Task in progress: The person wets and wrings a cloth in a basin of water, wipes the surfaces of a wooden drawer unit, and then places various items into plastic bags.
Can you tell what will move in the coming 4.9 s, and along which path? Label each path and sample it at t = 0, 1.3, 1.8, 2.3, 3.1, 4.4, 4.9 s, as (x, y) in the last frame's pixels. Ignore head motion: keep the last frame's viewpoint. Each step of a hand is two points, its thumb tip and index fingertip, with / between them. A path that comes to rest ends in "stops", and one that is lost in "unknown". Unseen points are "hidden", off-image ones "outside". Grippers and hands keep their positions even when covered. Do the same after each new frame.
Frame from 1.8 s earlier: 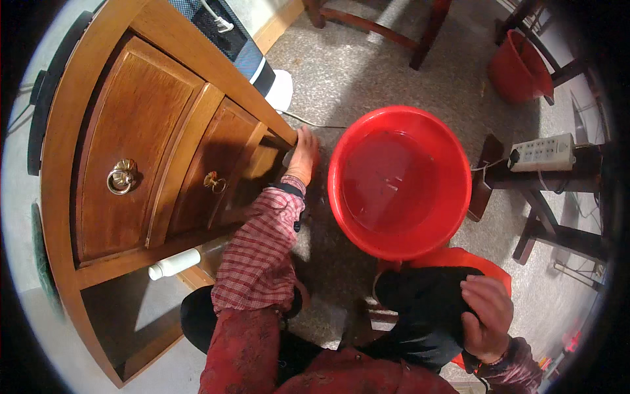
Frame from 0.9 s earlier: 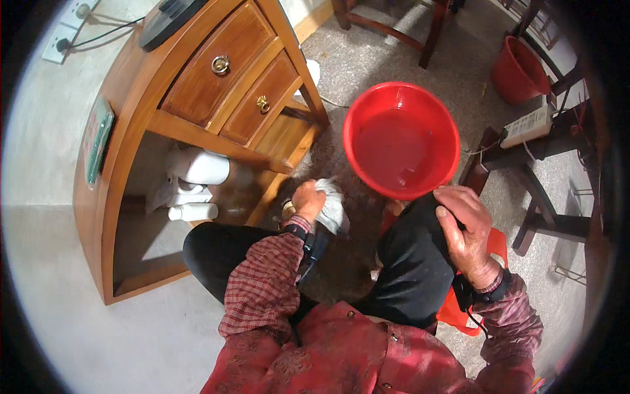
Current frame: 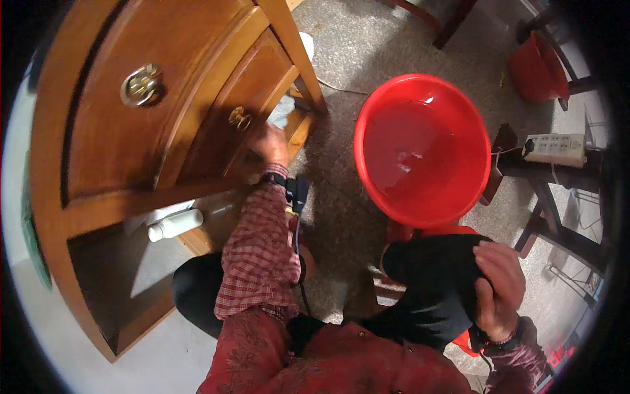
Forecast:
grey cleaning cloth: (282, 111) hidden (248, 82) (284, 91) (237, 120) hidden hidden
left hand: (271, 130)/(262, 119) (245, 96)/(235, 97) (253, 98)/(243, 97) (282, 116)/(272, 111) (247, 111)/(238, 116) (265, 118)/(258, 119) (236, 113)/(230, 115)
right hand: (477, 280)/(479, 261) (487, 253)/(485, 230) (487, 241)/(484, 218) (487, 255)/(482, 228) (496, 257)/(488, 227) (491, 261)/(478, 231) (498, 262)/(485, 231)

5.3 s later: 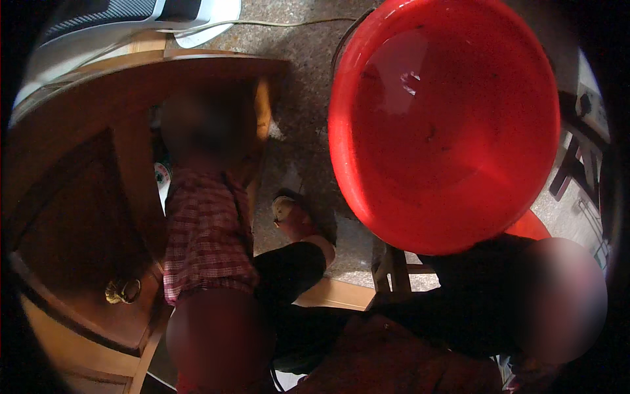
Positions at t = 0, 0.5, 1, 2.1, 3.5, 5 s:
grey cleaning cloth: hidden (200, 100) (203, 108) (215, 79) (290, 114) outside
left hand: (176, 106)/(174, 110) (209, 93)/(205, 98) (185, 103)/(183, 106) (235, 95)/(230, 95) (290, 127)/(284, 116) unknown
right hand: (525, 349)/(531, 312) (513, 348)/(527, 316) (515, 355)/(526, 323) (513, 339)/(517, 309) (532, 306)/(540, 297) outside/(507, 389)

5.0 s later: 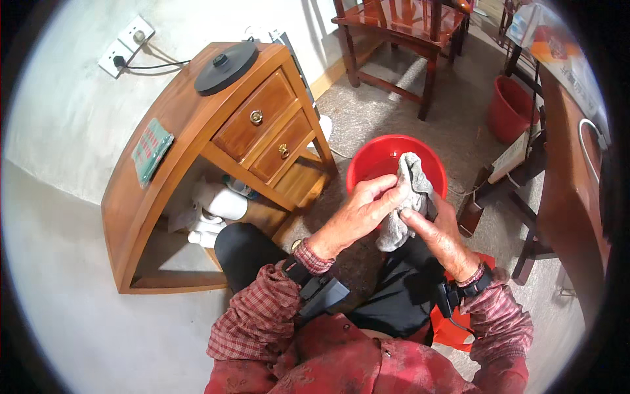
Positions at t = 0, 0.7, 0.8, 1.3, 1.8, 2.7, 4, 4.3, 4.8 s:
grey cleaning cloth: (407, 200) (401, 221) (397, 226) (428, 224) (433, 225) (422, 221) (402, 215) (396, 215) (398, 203)
left hand: (407, 187)/(411, 191) (204, 149)/(199, 140) (201, 148)/(193, 139) (186, 145)/(180, 138) (165, 147)/(161, 141) (154, 162)/(151, 156) (131, 195)/(128, 190) stops
right hand: (405, 211)/(406, 188) (414, 213)/(401, 203) (408, 220)/(397, 208) (440, 215)/(429, 203) (447, 215)/(434, 203) (439, 210)/(430, 199) (416, 209)/(412, 200) (410, 203)/(406, 194) (416, 195)/(410, 186)

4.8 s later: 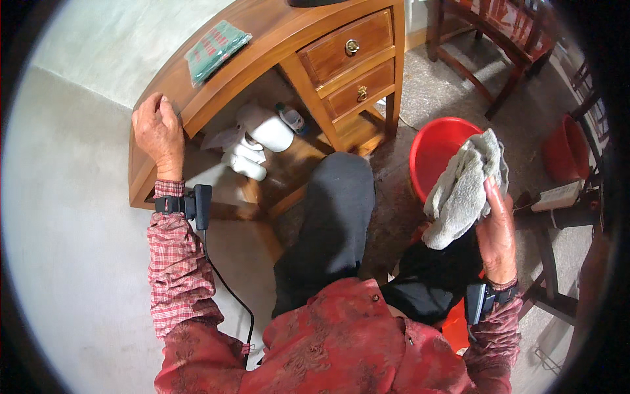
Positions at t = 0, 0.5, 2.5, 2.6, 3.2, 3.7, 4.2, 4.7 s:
grey cleaning cloth: (466, 187) (463, 187) (281, 194) (281, 194) (276, 193) hidden hidden hidden
left hand: (163, 100)/(162, 95) (161, 99)/(159, 94) (280, 210)/(273, 198) (279, 208)/(272, 197) (283, 184)/(279, 179) (294, 185)/(290, 180) (306, 151)/(302, 147) (307, 171)/(305, 167)
right hand: (488, 186)/(480, 175) (490, 180)/(478, 164) (499, 206)/(499, 196) (498, 207)/(497, 198) (500, 215)/(498, 192) (492, 207)/(491, 184) (491, 192)/(490, 170) (465, 162)/(464, 145)

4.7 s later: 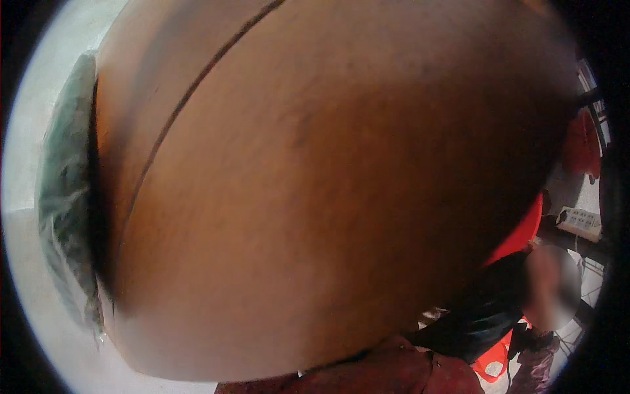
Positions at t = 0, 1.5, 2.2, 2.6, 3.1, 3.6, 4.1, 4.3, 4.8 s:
grey cleaning cloth: hidden hidden (352, 194) (329, 210) (308, 258) (261, 233) (340, 207) (344, 211) (371, 237)
left hand: (306, 189)/(301, 182) (298, 202)/(293, 196) (347, 196)/(343, 190) (314, 214)/(310, 209) (293, 234)/(291, 230) (279, 236)/(276, 231) (334, 216)/(338, 212) (318, 220)/(325, 214) (330, 256)/(363, 240)
right hand: (533, 258)/(540, 241) (532, 265)/(539, 241) (523, 269)/(527, 243) (523, 267)/(533, 243) (519, 288)/(530, 259) (524, 278)/(530, 263) (535, 280)/(539, 259) (529, 260)/(528, 248) (525, 272)/(523, 252)

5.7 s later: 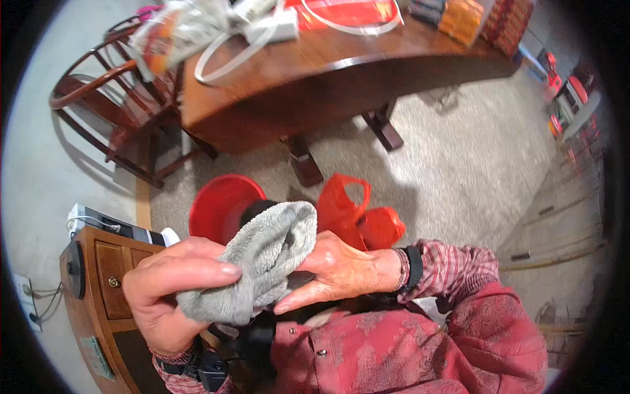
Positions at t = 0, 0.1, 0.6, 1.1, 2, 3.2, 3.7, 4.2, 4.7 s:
grey cleaning cloth: (256, 262) (272, 282) (263, 265) (311, 194) (427, 48) (375, 17) stops
red plastic bag with packaging inside: (356, 217) (356, 217) (356, 217) (356, 217) (356, 217) (335, 191) (317, 222) (188, 289) (142, 349)
left hand: (234, 303)/(233, 271) (249, 322)/(247, 291) (263, 290)/(244, 257) (305, 246)/(283, 173) (328, 237)/(320, 214) (273, 234)/(280, 231) (239, 320)/(240, 308) (121, 383)/(114, 378) (104, 375)/(92, 352)
right hand: (285, 309)/(273, 274) (279, 321)/(252, 289) (288, 298)/(279, 286) (323, 231)/(320, 217) outside (423, 181)/(404, 179) (453, 183)/(424, 189) (455, 235)/(387, 238) (244, 271)/(254, 265)

